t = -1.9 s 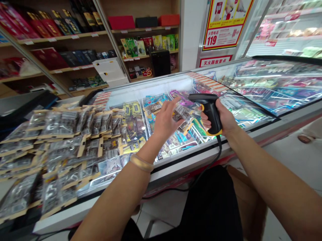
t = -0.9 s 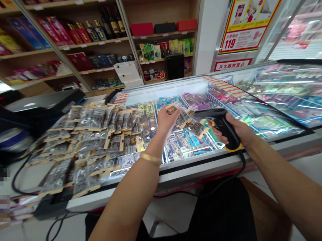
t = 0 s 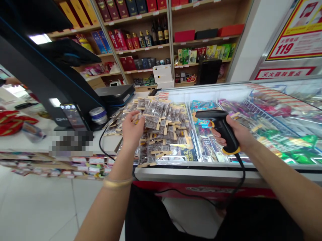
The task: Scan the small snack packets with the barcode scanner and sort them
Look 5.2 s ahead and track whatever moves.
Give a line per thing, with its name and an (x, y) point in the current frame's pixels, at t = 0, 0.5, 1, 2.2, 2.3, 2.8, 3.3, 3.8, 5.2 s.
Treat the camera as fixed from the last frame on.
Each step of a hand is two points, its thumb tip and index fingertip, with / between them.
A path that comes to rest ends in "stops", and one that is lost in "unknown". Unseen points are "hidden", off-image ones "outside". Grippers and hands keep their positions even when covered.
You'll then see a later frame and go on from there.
black and yellow barcode scanner: (221, 127) (223, 128) (222, 128) (225, 127) (225, 125) (281, 120) (259, 113) (262, 116) (235, 118)
clear snack packet with tan edges: (154, 118) (147, 126) (148, 127) hidden hidden (148, 121) (148, 121) (148, 121) hidden
clear snack packet with tan edges: hidden hidden hidden hidden hidden (223, 111) (214, 110) (217, 109) (168, 98)
right hand: (224, 115)/(213, 128) (224, 116)/(215, 128) (224, 117)/(212, 129) (229, 116)/(215, 127) (232, 114)/(216, 127) (294, 105)/(268, 117) (264, 99)/(246, 112) (268, 101)/(247, 114) (243, 105)/(224, 119)

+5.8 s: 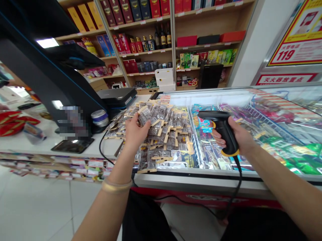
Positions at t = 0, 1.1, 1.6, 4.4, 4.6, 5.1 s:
black and yellow barcode scanner: (223, 129) (288, 132) (293, 138) (268, 126) (301, 131) (303, 145)
clear snack packet with tan edges: (240, 125) (240, 125) (233, 123) hidden (147, 106) (147, 106)
left hand: (149, 122)/(140, 113) (219, 121)/(213, 112) (229, 128)/(219, 113) unknown
right hand: (228, 118)/(213, 128) (300, 119)/(270, 128) (307, 125)/(276, 134) (280, 112)/(251, 123) (319, 119)/(279, 127) (319, 131)/(285, 138)

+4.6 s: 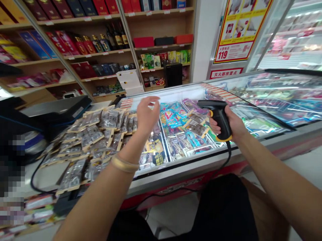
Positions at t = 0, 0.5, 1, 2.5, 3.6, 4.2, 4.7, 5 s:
black and yellow barcode scanner: (219, 116) (225, 125) (224, 128) (182, 121) (159, 127) (201, 117) (229, 120) (228, 121)
clear snack packet with tan edges: (197, 127) (196, 124) (183, 113) (105, 105) (107, 130) stops
left hand: (156, 103)/(159, 100) (196, 129)/(184, 123) (185, 115)/(173, 115) (108, 99)/(102, 98) (101, 118)/(95, 110) (158, 110)/(155, 102) (199, 118)/(188, 110) (197, 120)/(193, 108)
right hand: (225, 106)/(209, 116) (230, 113)/(217, 123) (228, 118)/(212, 126) (183, 110)/(176, 123) (158, 115)/(153, 127) (204, 105)/(193, 117) (233, 108)/(221, 118) (231, 108)/(220, 119)

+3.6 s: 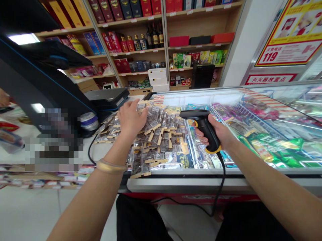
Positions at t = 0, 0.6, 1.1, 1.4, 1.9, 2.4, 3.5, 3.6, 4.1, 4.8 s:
black and yellow barcode scanner: (205, 127) (258, 125) (292, 136) (289, 137) (285, 137) (241, 139) (203, 126) (204, 127) (205, 127) (222, 122)
clear snack packet with tan edges: (238, 122) (238, 122) (237, 122) (239, 121) (221, 115) (198, 118) (139, 106) stops
left hand: (145, 108)/(139, 100) (200, 110)/(197, 101) (240, 125)/(226, 115) (237, 128)/(233, 113) (218, 117)/(216, 108) (196, 121)/(196, 112) (140, 106)/(137, 103) (141, 108)/(137, 105) (139, 103)/(135, 96) (203, 127)/(202, 129)
right hand: (208, 115)/(195, 127) (268, 112)/(243, 124) (304, 122)/(277, 131) (299, 122)/(275, 132) (295, 124)/(263, 130) (245, 127)/(227, 138) (207, 113)/(195, 126) (207, 114)/(195, 126) (207, 114)/(196, 125) (226, 110)/(215, 118)

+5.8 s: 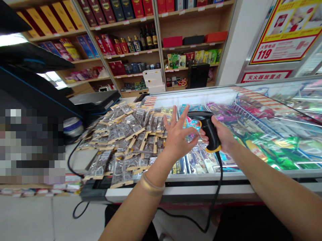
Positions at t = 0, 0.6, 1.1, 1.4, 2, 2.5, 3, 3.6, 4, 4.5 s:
black and yellow barcode scanner: (208, 127) (207, 129) (200, 133) (199, 133) (203, 133) (210, 137) (209, 136) (271, 134) (262, 136) (222, 136)
clear snack packet with tan edges: (123, 109) (123, 109) (123, 109) (122, 109) (159, 107) (169, 112) (173, 112) (225, 123) (222, 124) hidden
left hand: (195, 135)/(195, 136) (124, 119)/(121, 112) (129, 110)/(115, 106) (128, 111)/(120, 105) (157, 113)/(159, 106) (165, 123)/(170, 115) (167, 122)/(172, 114) (216, 127)/(219, 123) (219, 129)/(217, 123) (158, 127)/(157, 118)
right hand: (209, 114)/(199, 125) (209, 115)/(199, 127) (202, 119)/(191, 131) (202, 120)/(192, 132) (208, 121)/(195, 132) (215, 125)/(197, 136) (214, 122)/(198, 134) (282, 117)/(257, 129) (270, 120)/(248, 129) (230, 123)/(212, 133)

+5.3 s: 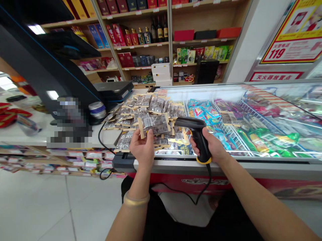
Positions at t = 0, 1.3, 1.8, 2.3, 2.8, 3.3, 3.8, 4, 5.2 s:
black and yellow barcode scanner: (198, 136) (216, 144) (215, 143) (233, 136) (275, 127) (268, 128) (196, 139) (187, 139) (198, 137)
clear snack packet with tan edges: hidden hidden hidden (152, 123) (152, 123) (152, 123) (152, 123) (151, 124) (163, 120)
clear snack packet with tan edges: (154, 125) (174, 125) (174, 125) (189, 116) (226, 117) (231, 120) stops
left hand: (150, 129)/(143, 128) (166, 120)/(161, 118) (166, 120)/(162, 118) (183, 109)/(179, 108) (221, 112)/(219, 111) (218, 112)/(215, 105) (137, 130)/(133, 124) (151, 128)/(142, 120) (155, 113)/(150, 106)
right hand: (203, 127)/(187, 134) (220, 133)/(204, 144) (219, 132)/(203, 144) (244, 126)/(221, 135) (291, 116)/(262, 123) (281, 117)/(255, 125) (201, 129)/(187, 136) (192, 130)/(179, 137) (204, 128)/(190, 135)

